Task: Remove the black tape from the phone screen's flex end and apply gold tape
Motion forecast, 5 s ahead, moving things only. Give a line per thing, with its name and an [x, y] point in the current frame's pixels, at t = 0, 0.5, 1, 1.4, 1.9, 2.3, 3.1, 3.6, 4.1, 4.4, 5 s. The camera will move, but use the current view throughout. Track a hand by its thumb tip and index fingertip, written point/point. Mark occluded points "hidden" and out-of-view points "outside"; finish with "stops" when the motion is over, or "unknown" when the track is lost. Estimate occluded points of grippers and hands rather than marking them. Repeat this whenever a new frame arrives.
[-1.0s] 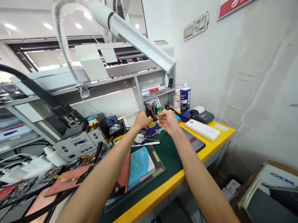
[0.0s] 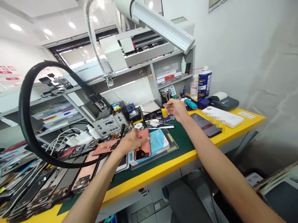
silver razor blade: [166, 106] [155, 112] [138, 137] [133, 145] stops
copper-backed phone screen with flex cable: [143, 144] [126, 131] [122, 132] [129, 136] [130, 137] [128, 137] [126, 137] stops
left hand: [148, 139]/[138, 133] [130, 129]/[131, 124] [114, 126]/[122, 121] [116, 128]/[126, 124] [117, 129]/[125, 126] [116, 129]/[124, 126] [115, 129]/[121, 127] [116, 130]/[121, 129] stops
right hand: [166, 98]/[164, 100] [156, 105]/[154, 107] [137, 136]/[141, 139] [133, 143]/[137, 149] [131, 144]/[135, 151] [133, 144]/[136, 151] [133, 144]/[136, 150] stops

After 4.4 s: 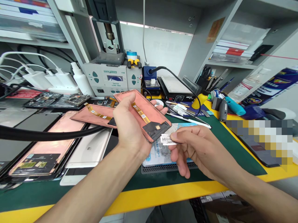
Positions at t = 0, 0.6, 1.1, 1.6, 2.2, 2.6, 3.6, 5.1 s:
copper-backed phone screen with flex cable: [144, 115] [144, 115] [144, 115] [143, 114] [141, 112] [138, 110] [138, 108] [139, 107]
left hand: [138, 95]/[144, 97] [138, 95]/[145, 98] [139, 94]/[147, 99] [136, 90]/[147, 95] [135, 89]/[151, 96] [133, 88]/[149, 94] [136, 88]/[150, 93] [140, 87]/[153, 91]

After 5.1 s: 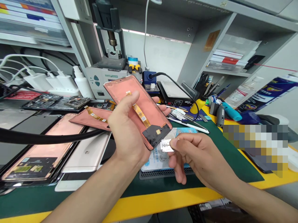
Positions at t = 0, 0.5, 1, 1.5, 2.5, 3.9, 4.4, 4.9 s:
copper-backed phone screen with flex cable: [139, 112] [141, 113] [143, 118] [139, 118] [135, 116] [136, 115] stops
left hand: [141, 93]/[153, 97] [143, 93]/[155, 99] [140, 99]/[151, 103] [137, 101]/[144, 103] [136, 97]/[145, 102] [135, 94]/[147, 100] stops
right hand: [167, 139]/[173, 158] [167, 139]/[172, 158] [166, 139]/[172, 157] [165, 139]/[170, 153] [162, 140]/[168, 157] [161, 140]/[164, 154] stops

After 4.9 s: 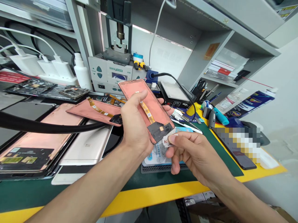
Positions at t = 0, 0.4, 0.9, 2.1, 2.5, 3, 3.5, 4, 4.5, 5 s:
left hand: [148, 91]/[158, 98] [150, 92]/[160, 99] stops

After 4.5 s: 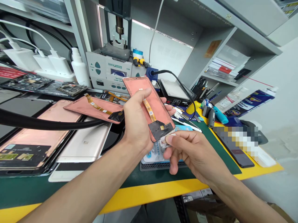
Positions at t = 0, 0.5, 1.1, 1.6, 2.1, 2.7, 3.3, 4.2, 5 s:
left hand: [154, 89]/[162, 96] [151, 89]/[162, 98] [150, 94]/[154, 98] [149, 93]/[157, 99] [148, 92]/[157, 98] [148, 92]/[158, 99] [149, 94]/[158, 99] [150, 92]/[158, 99] [151, 92]/[159, 100]

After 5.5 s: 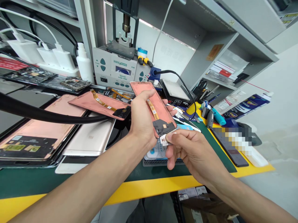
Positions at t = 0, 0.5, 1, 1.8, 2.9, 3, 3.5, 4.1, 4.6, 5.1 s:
left hand: [156, 90]/[163, 98] [157, 91]/[164, 99] [156, 91]/[163, 98] [155, 90]/[164, 97] [157, 90]/[166, 98] [157, 89]/[166, 97] [157, 87]/[164, 94] [159, 86]/[167, 92] stops

